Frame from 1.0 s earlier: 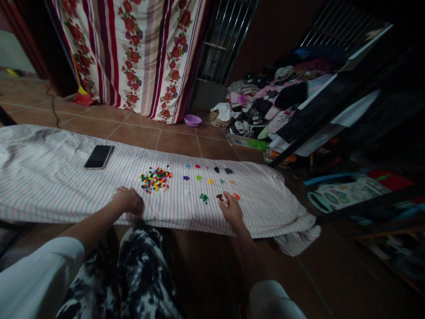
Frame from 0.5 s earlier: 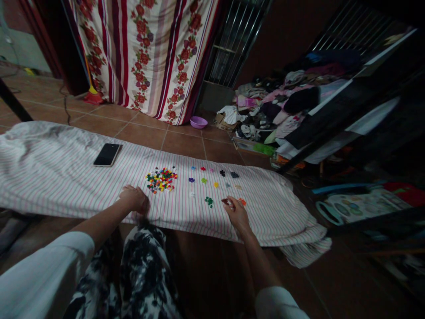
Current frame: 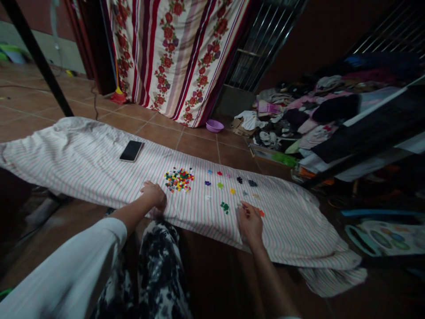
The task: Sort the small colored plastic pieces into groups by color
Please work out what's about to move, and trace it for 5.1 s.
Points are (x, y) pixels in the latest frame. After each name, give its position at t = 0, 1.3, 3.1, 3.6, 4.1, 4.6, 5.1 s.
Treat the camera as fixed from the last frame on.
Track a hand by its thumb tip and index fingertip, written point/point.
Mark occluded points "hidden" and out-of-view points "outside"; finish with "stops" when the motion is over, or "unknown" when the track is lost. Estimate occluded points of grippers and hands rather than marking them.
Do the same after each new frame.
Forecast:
small brown plastic piece: hidden (168, 184) (245, 212) hidden hidden hidden hidden
right hand: (240, 207)/(239, 204) (171, 183)/(172, 187) (248, 215)/(245, 211) (247, 215)/(245, 209) (249, 216)/(247, 209) (248, 215)/(247, 206) (207, 200)/(206, 198)

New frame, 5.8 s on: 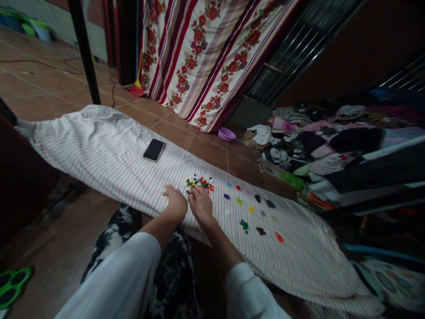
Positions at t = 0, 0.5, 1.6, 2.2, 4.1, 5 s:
small brown plastic piece: (188, 192) (187, 192) (206, 201) (237, 212) (258, 226) hidden
left hand: (187, 215)/(178, 192) (185, 217)/(180, 191) (180, 220)/(176, 189) (181, 218)/(176, 190) (180, 220)/(178, 193) (178, 221)/(176, 190)
right hand: (189, 194)/(188, 194) (189, 195)/(187, 196) (208, 204)/(204, 203) (241, 217)/(235, 213) (258, 229)/(254, 227) (241, 209)/(238, 204)

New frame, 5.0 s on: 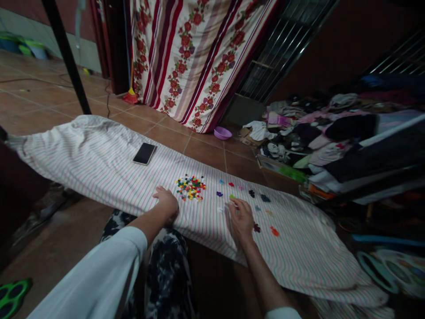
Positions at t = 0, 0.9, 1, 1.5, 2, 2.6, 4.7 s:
small brown plastic piece: hidden hidden hidden hidden (180, 183) (213, 192) (255, 225)
right hand: (232, 204)/(229, 200) (184, 185)/(181, 188) (183, 185)/(181, 188) (183, 185)/(181, 188) (182, 184)/(180, 185) (213, 193)/(213, 194) (257, 224)/(254, 223)

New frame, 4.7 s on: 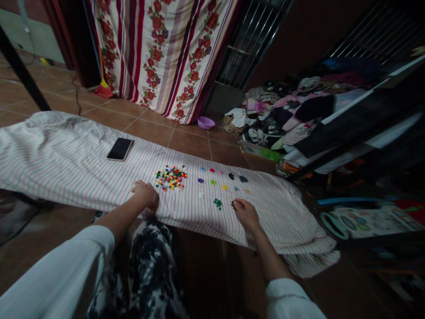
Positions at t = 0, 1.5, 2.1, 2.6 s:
right hand: (235, 202)/(233, 201) (230, 203)/(230, 199) (207, 177)/(206, 175) (169, 163)/(167, 164)

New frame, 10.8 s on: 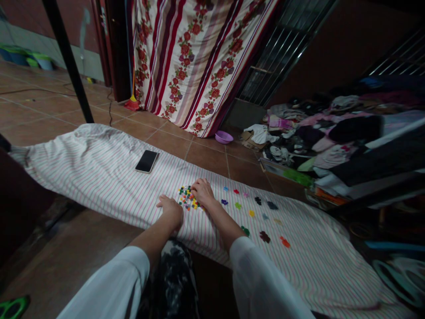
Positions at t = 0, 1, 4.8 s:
right hand: (193, 190)/(190, 191) (189, 191)/(187, 191) (267, 206)/(263, 203)

